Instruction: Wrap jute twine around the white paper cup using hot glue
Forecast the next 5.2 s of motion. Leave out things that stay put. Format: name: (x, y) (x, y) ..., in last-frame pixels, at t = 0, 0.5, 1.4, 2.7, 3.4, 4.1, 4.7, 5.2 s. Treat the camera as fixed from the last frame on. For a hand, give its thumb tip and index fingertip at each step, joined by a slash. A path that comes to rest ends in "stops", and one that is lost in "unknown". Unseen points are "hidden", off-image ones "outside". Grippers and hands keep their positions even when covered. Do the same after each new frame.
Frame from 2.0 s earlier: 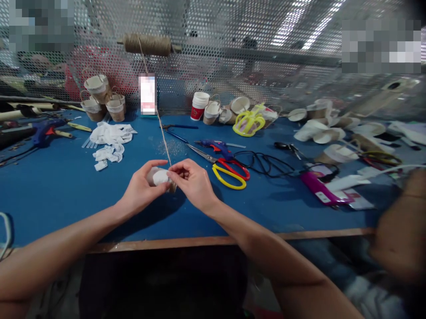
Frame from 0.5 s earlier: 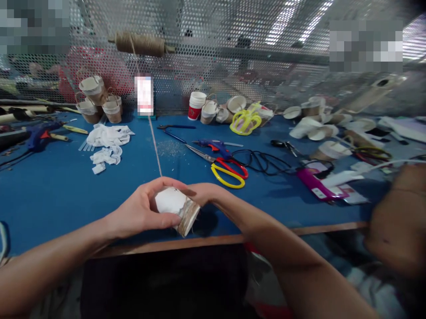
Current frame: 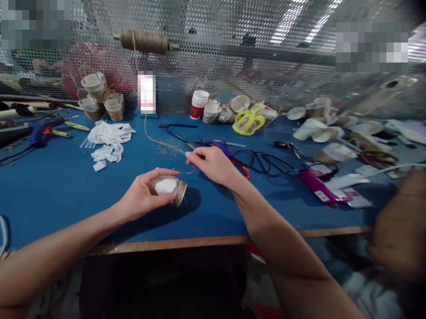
white paper cup: (170, 189) (165, 185) (165, 182) stops
blue hot glue gun: (218, 144) (218, 144) (224, 131) (206, 172) (205, 172) (206, 170) stops
left hand: (177, 196)/(179, 176) (175, 190)/(172, 179) (171, 183)/(170, 176) (164, 175)/(166, 171) (164, 174)/(166, 171) (166, 177)/(168, 173) (167, 180)/(169, 174) (166, 181)/(169, 174)
right hand: (185, 156)/(184, 166) (192, 152)/(188, 155) (216, 144)/(217, 144) (202, 182)/(203, 182) (204, 183)/(203, 183) (204, 180)/(205, 183) (204, 179)/(209, 185) (204, 178)/(214, 186)

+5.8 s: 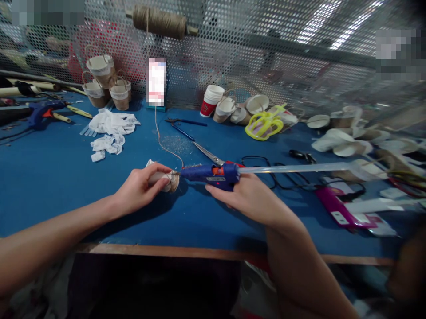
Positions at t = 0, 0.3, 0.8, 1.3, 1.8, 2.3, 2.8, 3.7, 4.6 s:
blue hot glue gun: (214, 174) (214, 180) (215, 180) (215, 181) (215, 175) (211, 171) (214, 174) (215, 181) (210, 164)
right hand: (209, 185)/(216, 193) (210, 188)/(211, 190) (210, 190)/(210, 191) (210, 191)/(210, 192) (211, 185)/(215, 192) (205, 183)/(222, 195) (208, 184)/(218, 193) (209, 190)/(214, 194) (201, 177)/(209, 185)

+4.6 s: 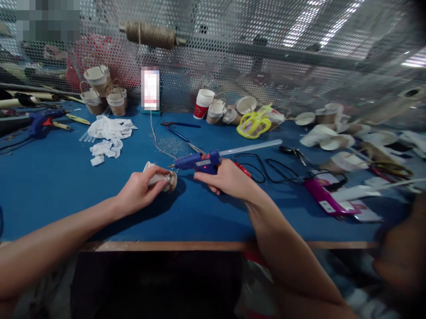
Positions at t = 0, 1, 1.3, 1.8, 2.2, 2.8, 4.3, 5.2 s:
white paper cup: (161, 178) (166, 181) (170, 190) (171, 192) (168, 189) (168, 190) (167, 187) (162, 180)
blue hot glue gun: (202, 161) (224, 145) (219, 148) stops
left hand: (165, 180)/(168, 173) (169, 192)/(176, 184) (171, 204)/(181, 199) (171, 200)/(180, 182) (172, 188)/(173, 172) (172, 189)/(174, 174) (167, 192)/(172, 176) (163, 178)/(165, 166)
right hand: (196, 175)/(204, 182) (204, 144)/(205, 152) (168, 160)/(161, 192) (178, 162)/(180, 165) (191, 155)/(192, 157) (186, 156)/(188, 160) (178, 165)/(180, 167) (176, 164)/(177, 170)

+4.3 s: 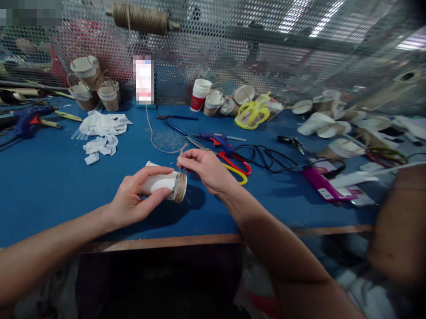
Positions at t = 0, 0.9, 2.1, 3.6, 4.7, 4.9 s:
white paper cup: (166, 183) (161, 176) (158, 165) (159, 170) (164, 179) (164, 177)
left hand: (167, 188)/(171, 172) (162, 175)/(163, 162) (160, 166)/(158, 148) (161, 167)/(164, 155) (166, 176)/(170, 169) (165, 174)/(169, 170)
right hand: (177, 160)/(179, 161) (175, 159)/(176, 165) (169, 175)/(178, 172) (172, 166)/(180, 169) (180, 148)/(171, 154) (214, 139)/(215, 137)

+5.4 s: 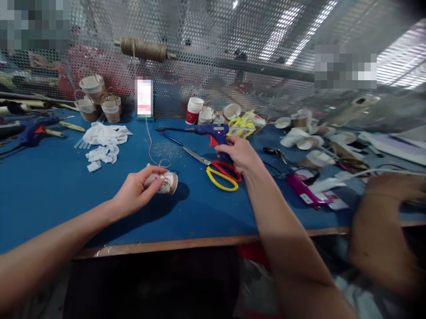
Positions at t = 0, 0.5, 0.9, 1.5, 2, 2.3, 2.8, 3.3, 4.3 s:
blue hot glue gun: (213, 133) (202, 152) (204, 167) (204, 169) (205, 170) (205, 173) stops
right hand: (213, 149)/(213, 145) (196, 167)/(193, 169) (194, 179)/(203, 186) (195, 180)/(207, 186) (196, 180)/(200, 182) (198, 183)/(199, 184) (199, 183)/(199, 184) (200, 185)/(202, 188) (200, 183)/(201, 187)

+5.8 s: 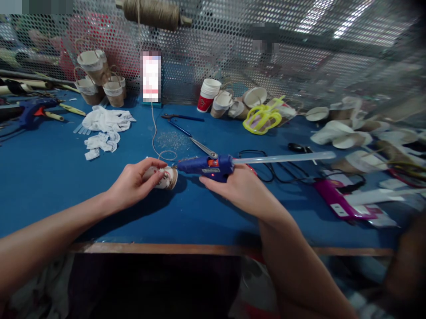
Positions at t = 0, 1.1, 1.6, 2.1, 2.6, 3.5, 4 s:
blue hot glue gun: (210, 166) (215, 173) (211, 167) (208, 164) (208, 165) (227, 147) (234, 140)

